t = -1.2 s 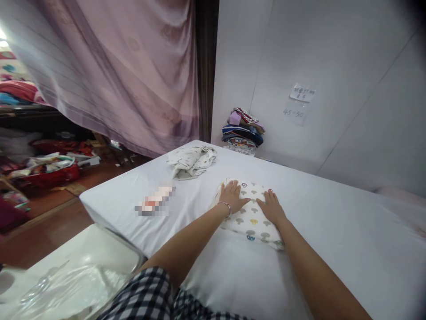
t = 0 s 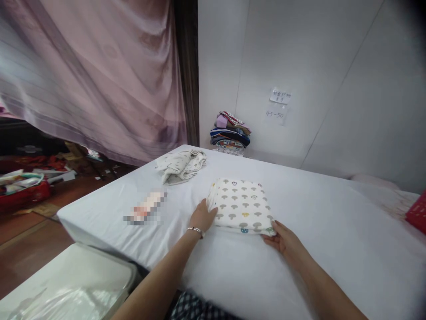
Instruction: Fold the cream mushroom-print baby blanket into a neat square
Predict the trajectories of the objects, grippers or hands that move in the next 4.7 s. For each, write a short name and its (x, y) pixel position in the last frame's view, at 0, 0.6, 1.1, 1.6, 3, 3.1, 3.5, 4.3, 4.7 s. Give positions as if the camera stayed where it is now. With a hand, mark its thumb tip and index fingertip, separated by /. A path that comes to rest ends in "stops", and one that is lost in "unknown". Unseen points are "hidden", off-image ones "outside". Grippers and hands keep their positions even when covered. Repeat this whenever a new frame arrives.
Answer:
left hand: (215, 208)/(206, 200) (227, 214)/(224, 201) (226, 230)/(225, 210) (197, 232)/(218, 217) (199, 221)/(202, 218) (202, 220)/(204, 221) (204, 214)/(206, 215) (210, 209)/(210, 212) (212, 210)/(209, 216)
right hand: (271, 221)/(269, 220) (263, 232)/(262, 212) (263, 247)/(258, 225) (276, 245)/(260, 230) (270, 242)/(255, 224) (261, 241)/(248, 222) (245, 230)/(240, 220) (216, 207)/(219, 210) (216, 206)/(218, 207)

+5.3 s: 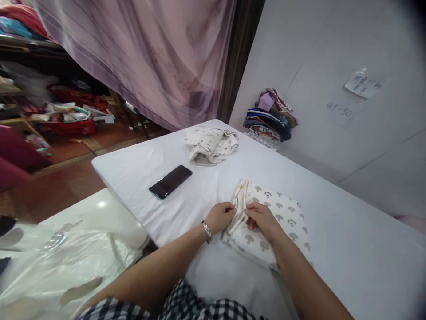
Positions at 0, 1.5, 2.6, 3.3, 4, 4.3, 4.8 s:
left hand: (235, 210)/(235, 216) (240, 211)/(238, 213) (239, 215)/(245, 215) (239, 211)/(238, 212) (234, 206)/(234, 205) (238, 210)/(238, 210) (236, 211)/(242, 212)
right hand: (244, 210)/(246, 212) (250, 214)/(251, 207) (242, 210)/(244, 208) (248, 210)/(248, 203) (248, 208)/(247, 199) stops

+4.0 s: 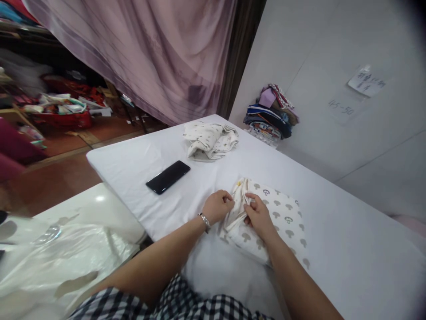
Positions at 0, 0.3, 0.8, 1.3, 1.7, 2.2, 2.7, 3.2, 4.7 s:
left hand: (232, 203)/(232, 202) (236, 207)/(236, 207) (234, 208)/(240, 209) (233, 205)/(230, 206) (238, 206)/(237, 210) (241, 212)/(242, 218) (236, 209)/(233, 211) (246, 215)/(236, 211) (239, 207)/(231, 210)
right hand: (246, 205)/(245, 196) (245, 206)/(244, 196) (244, 204)/(243, 197) (244, 204)/(243, 195) (244, 205)/(243, 195) (242, 203)/(246, 190) (244, 204)/(246, 192) (244, 200)/(246, 187) (249, 180)/(249, 180)

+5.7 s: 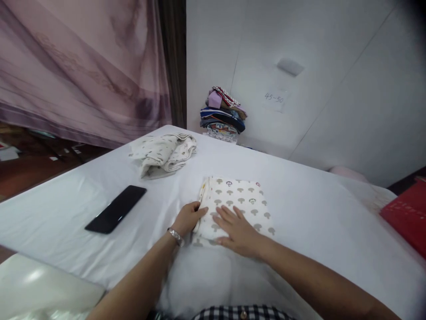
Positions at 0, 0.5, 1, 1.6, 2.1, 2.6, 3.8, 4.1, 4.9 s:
cream mushroom-print baby blanket: (234, 210) (236, 212) (238, 213) stops
left hand: (208, 209)/(204, 214) (208, 210)/(202, 216) (212, 213)/(204, 216) (209, 218)/(205, 214) (197, 244)/(195, 243) (204, 244)/(200, 235) (198, 240)/(194, 242) (199, 243)/(196, 232) (235, 240)/(231, 218)
right hand: (218, 239)/(213, 213) (238, 268)/(232, 239) (265, 251)/(264, 229) (276, 246)/(271, 228) (275, 248)/(272, 230) (274, 248)/(273, 227) (275, 247)/(271, 227) (275, 248)/(271, 227) (251, 244)/(249, 220)

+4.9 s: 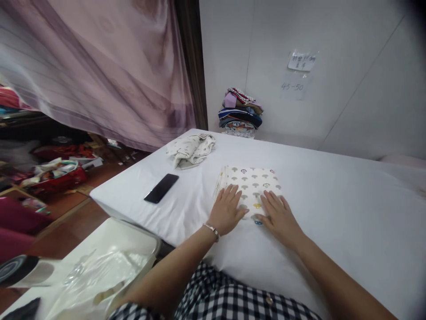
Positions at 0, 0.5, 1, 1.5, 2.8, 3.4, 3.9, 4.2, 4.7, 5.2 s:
cream mushroom-print baby blanket: (250, 192) (250, 192) (250, 192) (247, 191) (248, 193) (248, 193) (248, 193) (251, 192) (251, 193) (254, 200)
left hand: (245, 211)/(242, 194) (245, 214)/(237, 195) (245, 216)/(237, 194) (245, 216)/(238, 193) (243, 214)/(237, 194) (243, 213)/(237, 194) (243, 211)/(238, 194) (228, 194)/(225, 185) (227, 192)/(216, 183) (229, 194)/(226, 194)
right hand: (261, 216)/(260, 198) (258, 201)/(255, 193) (229, 169)/(230, 168) (226, 169)/(229, 169) (217, 172)/(218, 165) (238, 174)/(240, 167) (277, 196)/(286, 189) (285, 202)/(284, 198) (280, 204)/(276, 198) (284, 206)/(278, 204)

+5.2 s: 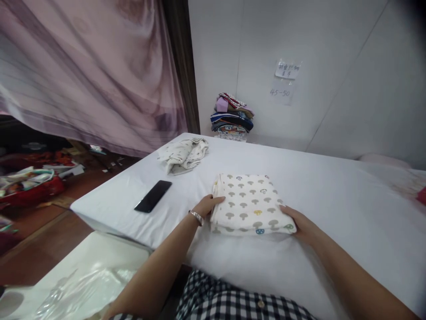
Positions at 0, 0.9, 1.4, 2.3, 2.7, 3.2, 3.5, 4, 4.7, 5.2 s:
cream mushroom-print baby blanket: (250, 204) (257, 204) (264, 206) (253, 208) (253, 209) (254, 209) (253, 210) (253, 210) (237, 207) (239, 207)
left hand: (225, 199)/(221, 199) (238, 199)/(230, 186) (254, 203)/(250, 186) (222, 190)/(233, 196) (231, 197)/(232, 192) (231, 197)/(232, 195) (234, 199)/(232, 195) (232, 198)/(231, 193) (210, 191)/(207, 189) (212, 194)/(209, 196)
right hand: (279, 208)/(273, 207) (277, 206)/(273, 189) (279, 209)/(272, 190) (247, 192)/(246, 186) (228, 192)/(233, 182) (238, 192)/(238, 186) (231, 192)/(232, 187) (237, 193)/(235, 185) (217, 189)/(220, 183) (249, 206)/(245, 198)

